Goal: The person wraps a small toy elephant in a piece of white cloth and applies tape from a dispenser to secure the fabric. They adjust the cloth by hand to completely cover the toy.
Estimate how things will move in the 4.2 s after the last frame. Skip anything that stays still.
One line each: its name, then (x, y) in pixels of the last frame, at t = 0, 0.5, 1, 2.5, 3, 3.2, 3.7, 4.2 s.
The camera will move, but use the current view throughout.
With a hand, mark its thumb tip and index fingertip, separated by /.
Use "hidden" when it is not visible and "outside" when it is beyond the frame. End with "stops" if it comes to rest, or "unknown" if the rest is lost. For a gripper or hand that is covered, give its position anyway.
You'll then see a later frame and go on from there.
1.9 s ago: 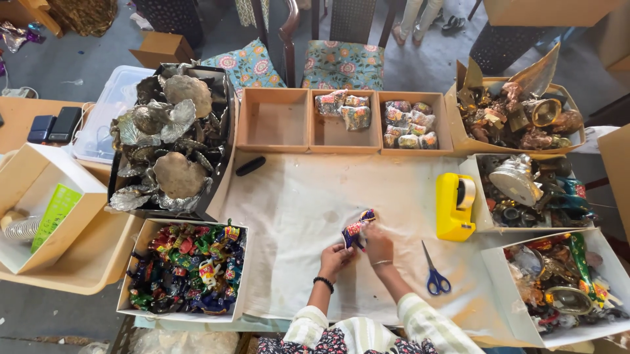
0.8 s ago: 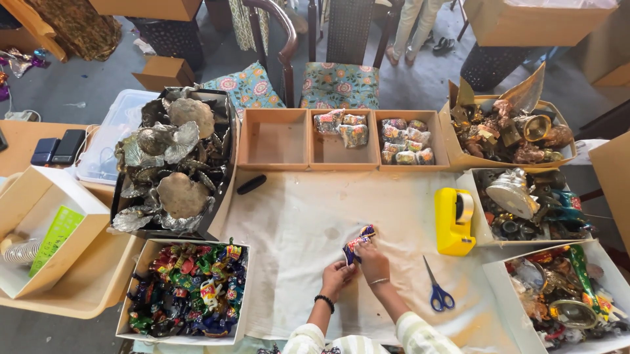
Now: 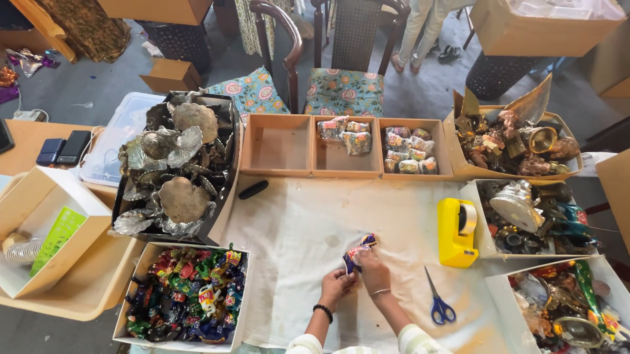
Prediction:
small white cloth: (356, 260) hidden hidden (365, 257) (355, 261) (351, 263) (341, 266) (367, 270)
right hand: (363, 260)/(358, 251) (363, 261)/(358, 252) (359, 258)/(354, 251) (367, 255)/(364, 248) (356, 259)/(351, 253) (361, 253)/(357, 246) (352, 264)/(346, 257) (372, 272)/(368, 265)

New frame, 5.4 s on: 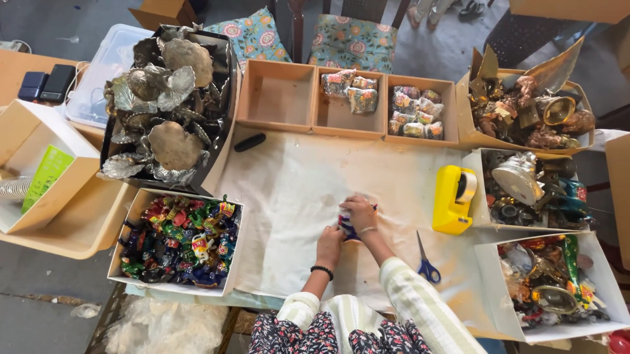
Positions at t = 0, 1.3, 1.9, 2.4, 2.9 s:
small white cloth: (345, 209) (370, 214) (367, 240) (373, 216) (366, 240)
right hand: (348, 209)/(343, 206) (370, 211)/(366, 208) (369, 240)/(364, 231) (380, 217)/(374, 207) (372, 234)/(375, 228)

